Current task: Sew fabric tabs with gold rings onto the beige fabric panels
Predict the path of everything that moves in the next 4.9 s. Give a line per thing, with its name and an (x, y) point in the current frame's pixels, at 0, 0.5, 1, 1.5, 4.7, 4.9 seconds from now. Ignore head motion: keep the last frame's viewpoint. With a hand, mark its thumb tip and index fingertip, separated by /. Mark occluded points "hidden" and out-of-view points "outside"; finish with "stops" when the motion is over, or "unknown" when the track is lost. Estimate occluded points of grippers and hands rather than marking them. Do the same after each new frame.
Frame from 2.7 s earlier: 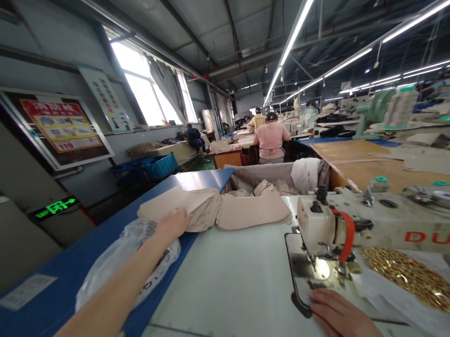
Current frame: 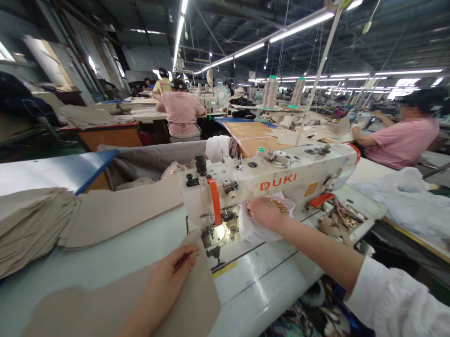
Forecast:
beige fabric panel: (134, 304) (131, 305) (134, 301) (126, 315) (110, 333) (110, 333)
gold ring: hidden hidden hidden (233, 245) (199, 270) (198, 277)
right hand: (251, 211)/(251, 214) (249, 208)/(246, 209) (250, 208)/(245, 208) (235, 242)/(228, 246) (198, 273)/(204, 266) (199, 278)/(202, 271)

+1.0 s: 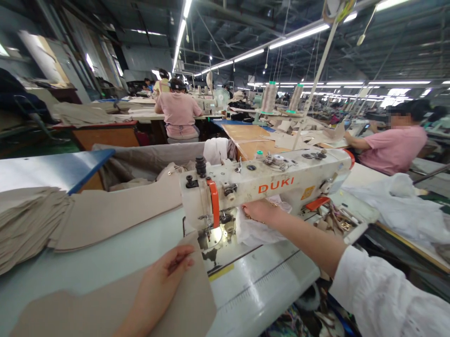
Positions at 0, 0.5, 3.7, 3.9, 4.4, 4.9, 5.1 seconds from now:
beige fabric panel: (127, 305) (119, 320) outside stops
gold ring: hidden (230, 248) (196, 273) (194, 280) (194, 278) (195, 273) (195, 273)
small beige fabric tab: hidden hidden hidden (192, 284) (197, 275) (199, 268) (199, 268)
right hand: (247, 210)/(242, 211) (232, 244)/(225, 249) (195, 276)/(200, 270) (195, 281)/(199, 274) (204, 276)/(202, 280) (206, 270)/(201, 275) (206, 270)/(203, 276)

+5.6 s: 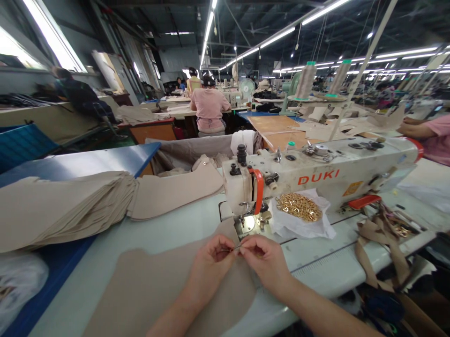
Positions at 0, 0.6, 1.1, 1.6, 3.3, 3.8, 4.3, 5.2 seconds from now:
gold ring: (234, 251) (236, 251) (236, 251) (237, 252) (226, 257) stops
small beige fabric tab: (237, 249) (239, 250) (240, 249) (241, 251) hidden hidden (238, 279) (232, 276)
small beige fabric tab: hidden hidden hidden hidden hidden hidden outside (232, 291)
left hand: (239, 252)/(233, 251) (238, 254)/(231, 251) (239, 253)/(228, 250) (241, 257)/(230, 252) (207, 259)/(213, 252) outside outside (237, 290)/(226, 288)

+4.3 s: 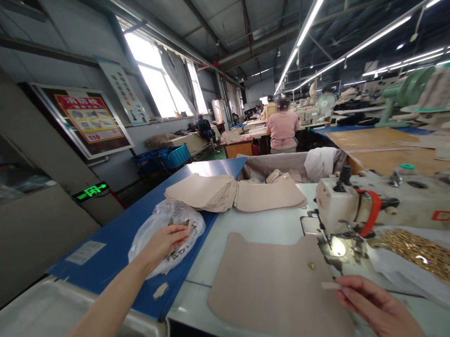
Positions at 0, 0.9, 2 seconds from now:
small beige fabric tab: (331, 286) (326, 278) (332, 288)
small beige fabric tab: (187, 227) (328, 292) (332, 298)
left hand: (191, 233)/(188, 232) (335, 292)/(319, 287) (339, 307)/(328, 298)
right hand: (341, 290)/(340, 285) (336, 289)/(327, 261) (333, 283)/(331, 268)

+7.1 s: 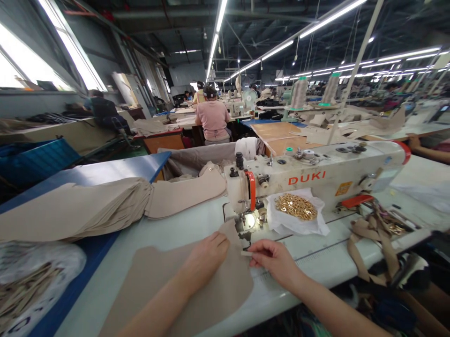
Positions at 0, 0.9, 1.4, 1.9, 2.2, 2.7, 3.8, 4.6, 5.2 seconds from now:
gold ring: (226, 242) (225, 249) (224, 254) (231, 253) (236, 256) (237, 269) (235, 271) (234, 263) (234, 267)
small beige fabric tab: (247, 254) (238, 251) (233, 253) (238, 252) (234, 256) (234, 273) (236, 271) (236, 264) (237, 265)
left hand: (226, 247)/(228, 253) (226, 259)/(233, 257) (229, 260)/(225, 256) (232, 255)/(230, 256) (231, 256)/(231, 254) (242, 271)/(237, 271) (227, 278)/(233, 280) (235, 269)/(237, 260) (237, 267)/(238, 271)
right hand: (248, 256)/(249, 254) (240, 250)/(238, 249) (240, 256)/(235, 254) (242, 250)/(240, 250) (240, 256)/(240, 254) (237, 272)/(241, 268) (247, 280)/(241, 285) (241, 271)/(241, 274) (239, 268)/(242, 263)

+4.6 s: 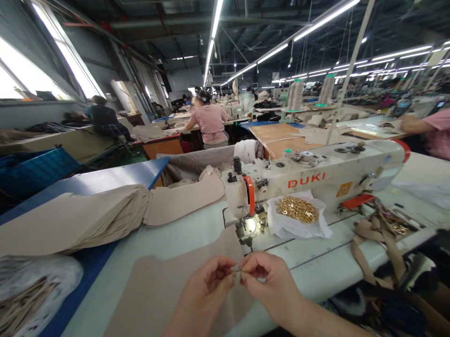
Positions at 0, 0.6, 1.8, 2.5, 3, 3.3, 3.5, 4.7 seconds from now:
beige fabric panel: (176, 288) (176, 288) (184, 288) (191, 293) (194, 292) (195, 287) (195, 284) (198, 276)
gold ring: (235, 271) (235, 277) (240, 254) hidden hidden hidden hidden hidden
small beige fabric tab: (238, 273) (239, 274) (244, 255) (240, 241) (242, 238) (239, 238) hidden hidden
left hand: (236, 279)/(238, 269) (238, 276)/(239, 280) (231, 247)/(234, 232) (237, 245)/(240, 247) (239, 243)/(241, 250) stops
right hand: (243, 280)/(243, 284) (241, 277)/(243, 272) (249, 258)/(248, 258) (241, 244)/(242, 247) unknown

